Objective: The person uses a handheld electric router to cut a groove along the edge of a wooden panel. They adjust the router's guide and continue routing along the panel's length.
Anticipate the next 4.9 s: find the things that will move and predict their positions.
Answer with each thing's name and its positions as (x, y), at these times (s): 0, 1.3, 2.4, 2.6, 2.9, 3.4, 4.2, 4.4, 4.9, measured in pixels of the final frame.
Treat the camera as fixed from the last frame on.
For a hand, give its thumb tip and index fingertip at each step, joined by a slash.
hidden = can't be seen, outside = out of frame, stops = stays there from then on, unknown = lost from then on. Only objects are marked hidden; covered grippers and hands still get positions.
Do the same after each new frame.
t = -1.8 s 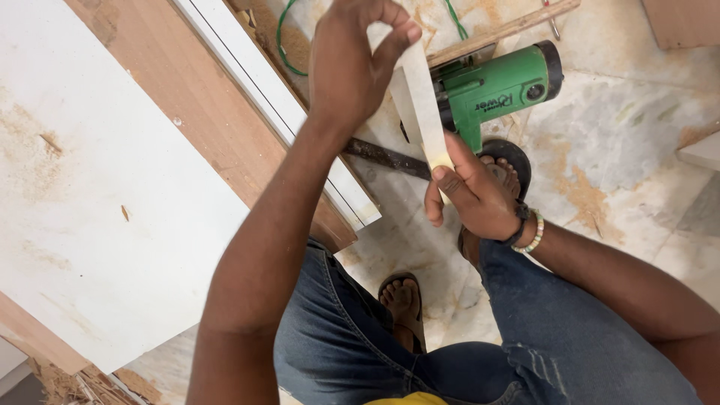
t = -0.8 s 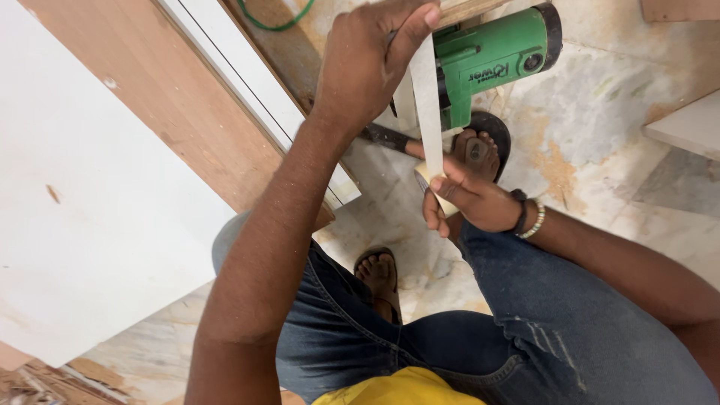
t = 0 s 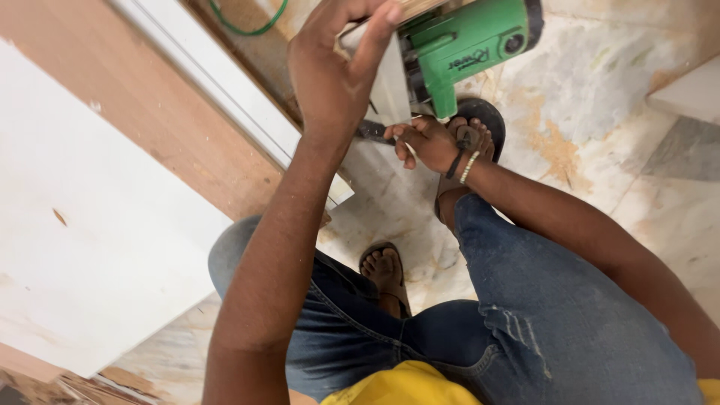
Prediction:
green power cutter with wooden base: (456, 51) (440, 52) (440, 52) (440, 52) (440, 52) (440, 52) (454, 39) (460, 39) (407, 36)
roll of masking tape: (407, 141) (402, 153) (544, 93) (552, 90) (555, 102) (561, 101) (569, 84) stops
left hand: (391, 11)/(379, 7) (404, 126)/(374, 109) (414, 141)/(404, 114) (420, 135)/(408, 104) (433, 126)/(380, 118) (444, 138)/(384, 118) (396, 49)/(368, 14) (415, 26)/outside outside
right hand: (399, 129)/(389, 139) (401, 127)/(392, 135) (527, 95)/(547, 70) (535, 98)/(558, 65) (533, 110)/(570, 70) (537, 109)/(584, 67) (431, 132)/(446, 78) (425, 123)/(439, 75) (476, 116)/(478, 88)

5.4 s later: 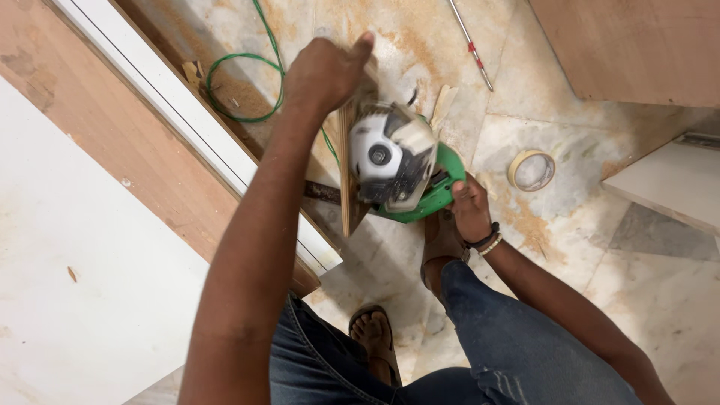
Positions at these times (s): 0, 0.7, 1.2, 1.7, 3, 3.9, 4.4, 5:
green power cutter with wooden base: (396, 158) (465, 83) (482, 82) (484, 89) stops
long brown plywood strip: (141, 141) (141, 141) (141, 141) (141, 141) (141, 141) (218, 162) (249, 199) (216, 170)
green power cord: (264, 73) (264, 73) (264, 73) (264, 73) (185, 381) outside outside outside
left hand: (369, 41)/(341, 80) (174, 188)/(158, 185) (182, 220)/(145, 223) (173, 225)/(137, 226) (161, 236)/(156, 225) (188, 245)/(190, 249) (205, 226)/(163, 229) (207, 229)/(173, 229)
right hand: (460, 183)/(442, 174) (511, 130)/(488, 127) (485, 159)/(469, 167) (339, 163)/(345, 138) (269, 273)/(264, 278) (321, 301)/(311, 287) (306, 290)/(312, 285) (311, 272)/(312, 279)

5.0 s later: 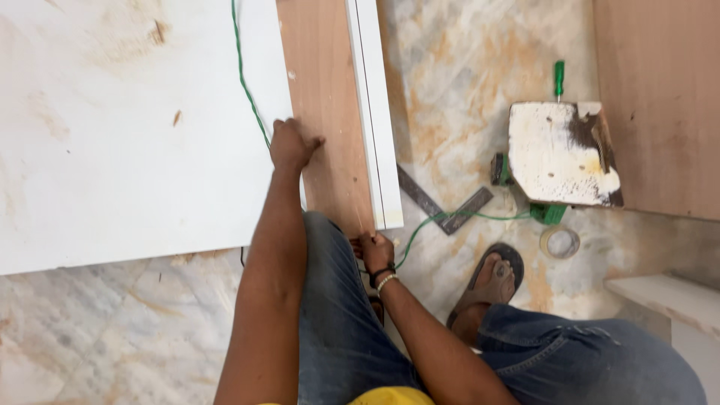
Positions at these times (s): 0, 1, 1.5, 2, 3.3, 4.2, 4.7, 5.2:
long brown plywood strip: (326, 118) (329, 106) (330, 96) (331, 81) (325, 162) (327, 100) (324, 87) (326, 81)

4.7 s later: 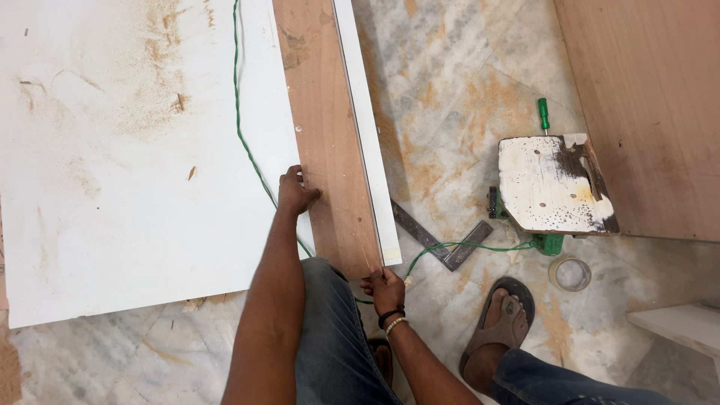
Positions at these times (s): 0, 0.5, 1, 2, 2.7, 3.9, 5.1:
long brown plywood strip: (326, 137) (326, 132) (326, 136) (337, 203) (336, 206) (324, 140) (327, 176)
green power cord: (257, 169) (257, 169) (257, 169) (257, 169) (257, 169) (257, 169) (309, 243)
left hand: (320, 194)/(300, 170) (318, 193)/(300, 167) (320, 192)/(300, 166) (317, 192)/(298, 165) (315, 191)/(298, 164) (316, 190)/(298, 165) (339, 190)/(324, 165)
right hand: (372, 267)/(367, 274) (374, 267)/(368, 273) (374, 266)/(370, 275) (373, 268)/(369, 273) (372, 267)/(368, 273) (370, 264)/(368, 275) (353, 284)/(352, 287)

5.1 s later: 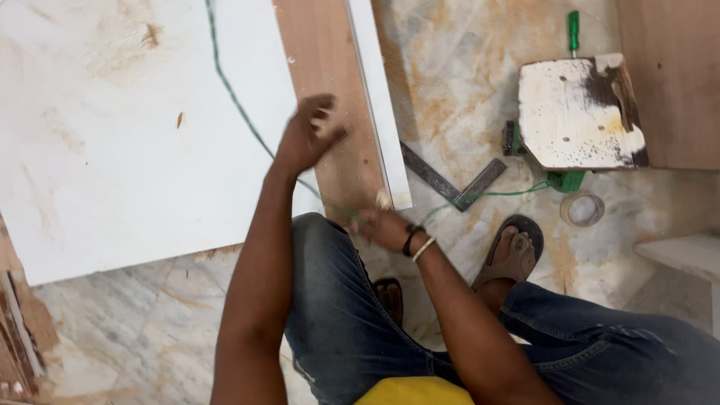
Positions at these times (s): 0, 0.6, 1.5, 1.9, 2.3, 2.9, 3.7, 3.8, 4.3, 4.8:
green power cutter with wooden base: (577, 119) (577, 119) (567, 129) (478, 138) (434, 199) (424, 210) (423, 202) (423, 198) (429, 195) (479, 192)
green power cord: (315, 191) (330, 232) (373, 255) (367, 291) (361, 283) (366, 285) (373, 289) (375, 289) (374, 292) (364, 298)
left hand: (347, 133)/(329, 105) (357, 233)/(339, 240) (408, 322)/(395, 301) (408, 385)/(403, 363) (395, 381)/(393, 362) (395, 380)/(393, 364) (399, 377)/(399, 362) (400, 377)/(398, 361) (401, 378)/(398, 356) (411, 369)/(402, 354)
right hand: (363, 232)/(362, 235) (665, 142)/(642, 145) (620, 152)/(611, 153) (598, 166)/(535, 190) (493, 272)/(465, 265) (469, 290)/(450, 281) (462, 277)/(446, 267) (460, 274)/(444, 264) (459, 262)/(442, 253) (561, 236)/(509, 237)

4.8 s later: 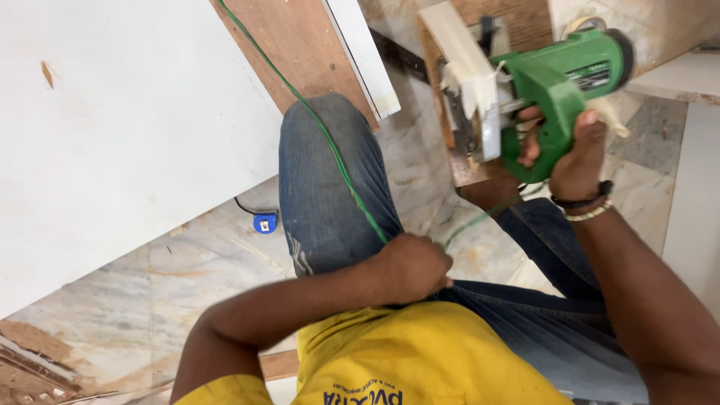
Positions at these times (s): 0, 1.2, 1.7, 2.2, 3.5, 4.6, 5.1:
green power cutter with wooden base: (518, 90) (444, 114) (436, 92) (428, 70) (387, 5) outside hidden
green power cord: (377, 231) (293, 263) stops
left hand: (448, 287)/(432, 274) outside outside unknown
right hand: (602, 113)/(527, 123) (487, 181)/(458, 179) (479, 161)/(448, 162) (473, 138)/(440, 142) outside/(401, 23) outside unknown

